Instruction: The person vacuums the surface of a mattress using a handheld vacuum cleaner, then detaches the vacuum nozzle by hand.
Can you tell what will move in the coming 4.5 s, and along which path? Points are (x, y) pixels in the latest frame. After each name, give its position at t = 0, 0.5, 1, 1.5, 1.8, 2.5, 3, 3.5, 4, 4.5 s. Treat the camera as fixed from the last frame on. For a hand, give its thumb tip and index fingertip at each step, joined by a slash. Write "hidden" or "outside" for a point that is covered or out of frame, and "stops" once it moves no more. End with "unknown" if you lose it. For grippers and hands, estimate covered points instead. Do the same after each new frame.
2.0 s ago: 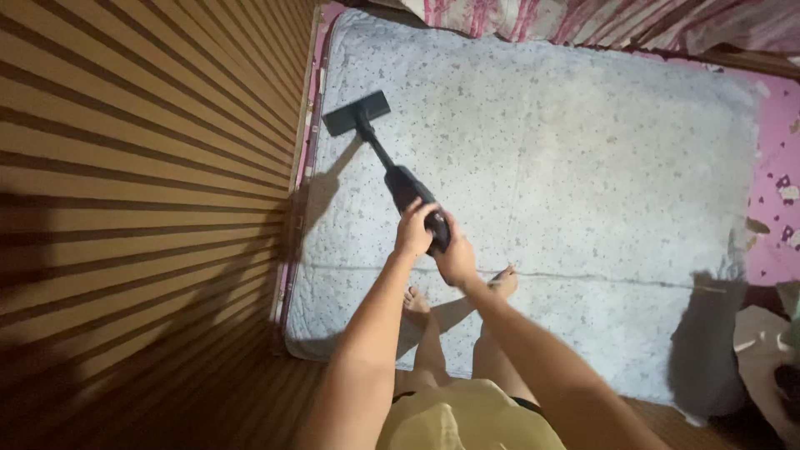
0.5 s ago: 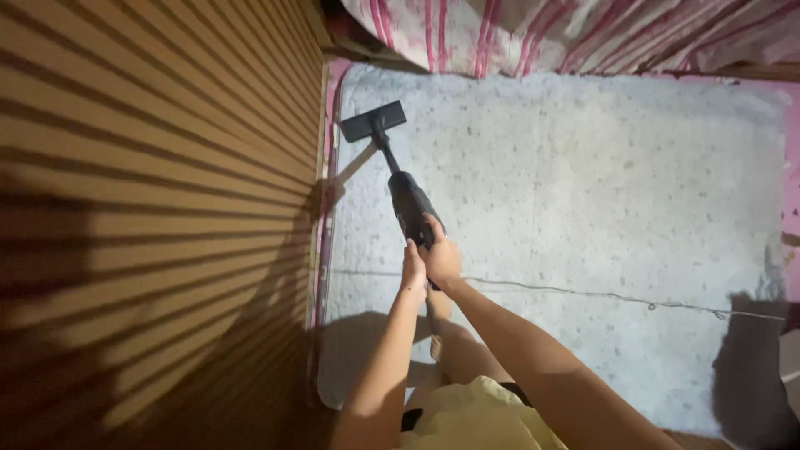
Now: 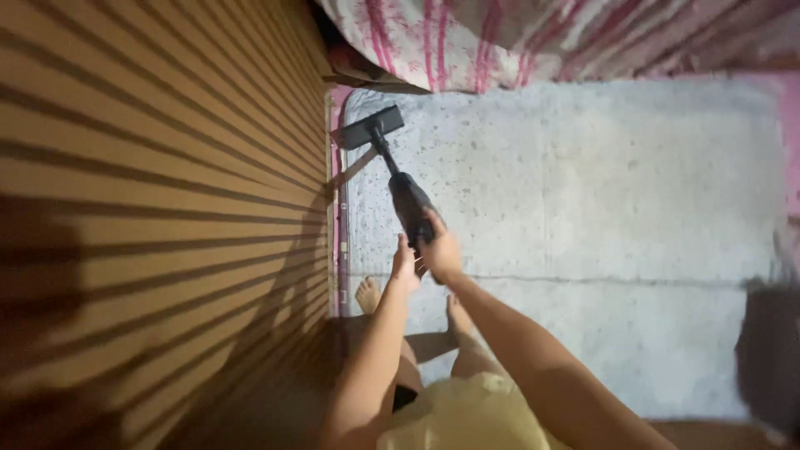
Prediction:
black handheld vacuum cleaner: (404, 191) (436, 243) (447, 201) (463, 141) (461, 162) (471, 163) (491, 153) (504, 173) (519, 262) (515, 192)
left hand: (401, 233)/(422, 237) (445, 280)/(460, 298) (448, 236)/(461, 255) (459, 177)/(470, 195) (459, 207)/(468, 227) (465, 206)/(469, 231) (480, 193)/(472, 218) (499, 214)/(501, 239) (529, 325)/(535, 347) (499, 243)/(498, 244)
right hand: (422, 237)/(427, 207) (448, 317)/(460, 284) (447, 268)/(465, 234) (472, 200)/(483, 168) (475, 226)/(483, 193) (469, 232)/(490, 200) (482, 214)/(505, 186) (507, 241)/(527, 213) (549, 358)/(568, 331) (524, 261)/(544, 234)

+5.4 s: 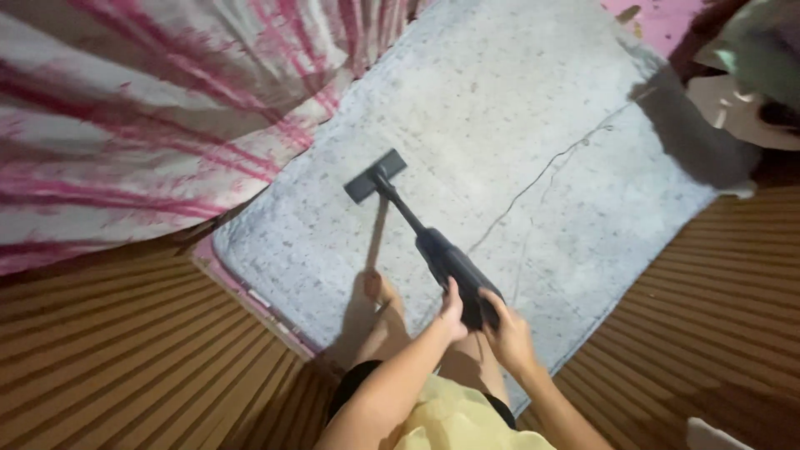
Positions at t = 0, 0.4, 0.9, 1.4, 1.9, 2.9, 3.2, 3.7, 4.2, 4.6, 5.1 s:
black handheld vacuum cleaner: (435, 246) (497, 257) (509, 237) (513, 235) (469, 190) (540, 183) (615, 212) (582, 194) (542, 142) (513, 95) (526, 58)
left hand: (449, 272)/(474, 278) (510, 285)/(506, 298) (517, 254)/(543, 266) (518, 260)/(530, 264) (484, 238)/(477, 230) (504, 219)/(505, 219) (589, 236)/(584, 243) (587, 238)/(570, 242) (541, 190)/(543, 194) (513, 145)/(504, 145) (504, 115)/(505, 126)
right hand: (485, 321)/(484, 289) (560, 332)/(563, 300) (579, 296)/(574, 263) (576, 295)/(570, 261) (516, 245)/(513, 214) (595, 246)/(581, 217) (671, 290)/(660, 257) (643, 266)/(649, 225) (585, 205)/(586, 166) (550, 149)/(552, 114) (551, 114)/(554, 79)

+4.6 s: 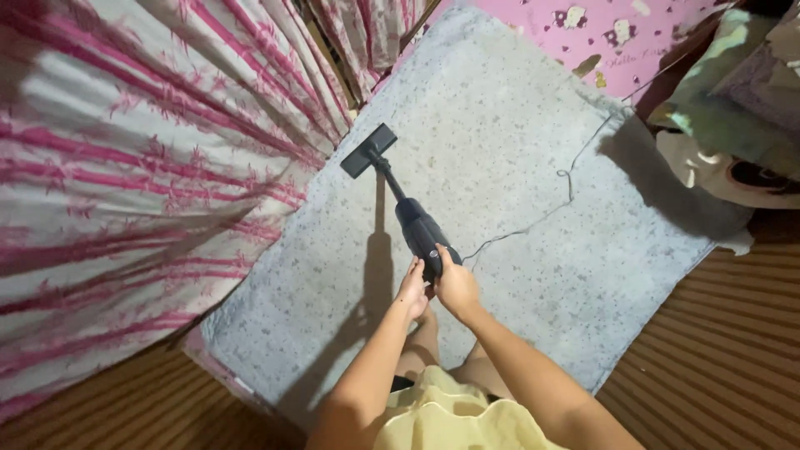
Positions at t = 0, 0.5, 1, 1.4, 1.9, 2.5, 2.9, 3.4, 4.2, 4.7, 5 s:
black handheld vacuum cleaner: (411, 215) (412, 186) (510, 228) (574, 249) (537, 222) (476, 154) (465, 115) (528, 171) (525, 95) (604, 136) (623, 141)
left hand: (422, 257)/(422, 251) (415, 225)/(427, 227) (535, 255)/(536, 258) (597, 269)/(598, 284) (554, 246)/(543, 256) (484, 202)/(483, 200) (471, 173)/(491, 184) (551, 209)/(564, 218) (534, 133)/(537, 138) (626, 170)/(615, 185) (629, 173)/(622, 186)
right hand: (440, 276)/(440, 241) (443, 236)/(442, 203) (586, 286)/(570, 253) (664, 315)/(665, 273) (597, 287)/(592, 248) (513, 203)/(508, 169) (499, 167)/(492, 134) (582, 228)/(581, 190) (576, 137)/(574, 104) (665, 194)/(680, 153) (680, 193)/(706, 154)

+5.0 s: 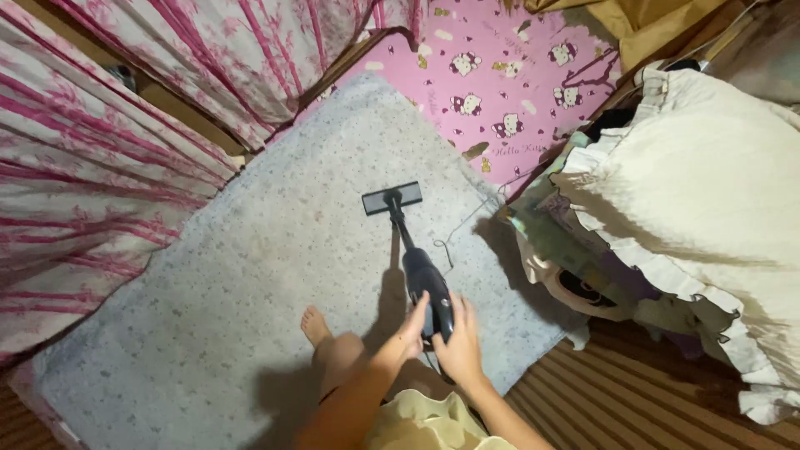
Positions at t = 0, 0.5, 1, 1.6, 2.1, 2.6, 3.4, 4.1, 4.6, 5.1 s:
black handheld vacuum cleaner: (419, 265) (418, 249) (400, 182) (383, 103) (440, 209) (466, 265) (473, 282) (427, 309) (397, 299) (387, 257)
left hand: (429, 292)/(433, 298) (430, 285)/(419, 287) (412, 219)/(405, 223) (377, 167)/(381, 177) (414, 226)/(416, 232) (419, 264)/(421, 265) (399, 300)/(397, 297) (382, 330)/(384, 325) (415, 344)/(420, 339) (436, 294)/(432, 288)
right hand: (440, 332)/(461, 301) (443, 326)/(456, 280) (421, 246)/(432, 205) (405, 161)/(405, 120) (479, 290)/(479, 243) (492, 348)/(504, 305) (534, 358)/(526, 312) (483, 381)/(474, 339) (438, 364)/(432, 323) (420, 293)/(413, 263)

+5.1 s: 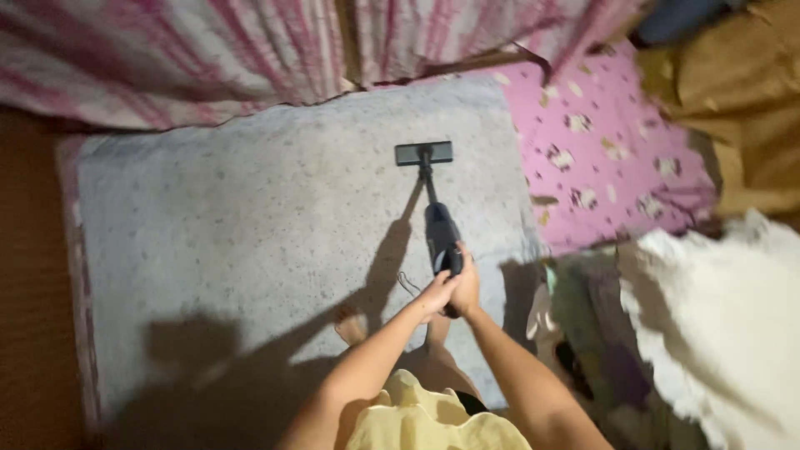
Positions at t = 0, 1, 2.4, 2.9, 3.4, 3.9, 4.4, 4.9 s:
black handheld vacuum cleaner: (439, 220) (476, 272) (352, 158) (365, 214) (405, 282) (402, 277) (365, 247) (276, 189)
left hand: (461, 275)/(456, 272) (483, 285)/(459, 284) (372, 268)/(371, 263) (377, 280)/(371, 276) (426, 290)/(454, 292) (429, 288)/(443, 292) (393, 256)/(410, 262) (329, 237)/(337, 235)
right hand: (448, 266)/(459, 238) (541, 333)/(532, 288) (381, 198)/(378, 165) (416, 265)/(405, 231) (475, 328)/(469, 286) (471, 325)/(461, 285) (421, 290)/(412, 254) (329, 228)/(316, 193)

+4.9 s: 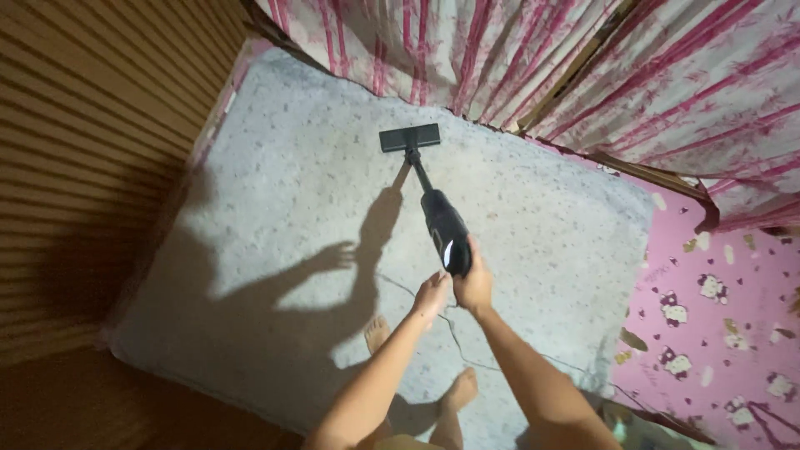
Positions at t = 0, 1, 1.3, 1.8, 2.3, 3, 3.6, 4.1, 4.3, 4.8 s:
black handheld vacuum cleaner: (436, 207) (466, 331) (472, 347) (457, 328) (396, 251) (371, 219) (494, 305) (471, 290) (441, 277) (344, 238)
left hand: (448, 274)/(452, 274) (483, 344)/(458, 335) (494, 369)/(476, 383) (483, 354)/(482, 357) (422, 287)/(432, 290) (371, 289)/(381, 285) (543, 316)/(531, 301) (542, 326)/(526, 301) (513, 305)/(491, 282) (405, 249)/(391, 245)
right hand: (460, 271)/(472, 234) (538, 424)/(543, 363) (549, 445)/(546, 386) (524, 412)/(520, 367) (446, 308)/(440, 268) (426, 272)/(412, 237) (589, 352)/(566, 321) (549, 328)/(533, 304) (515, 311)/(498, 287) (398, 275)/(384, 249)

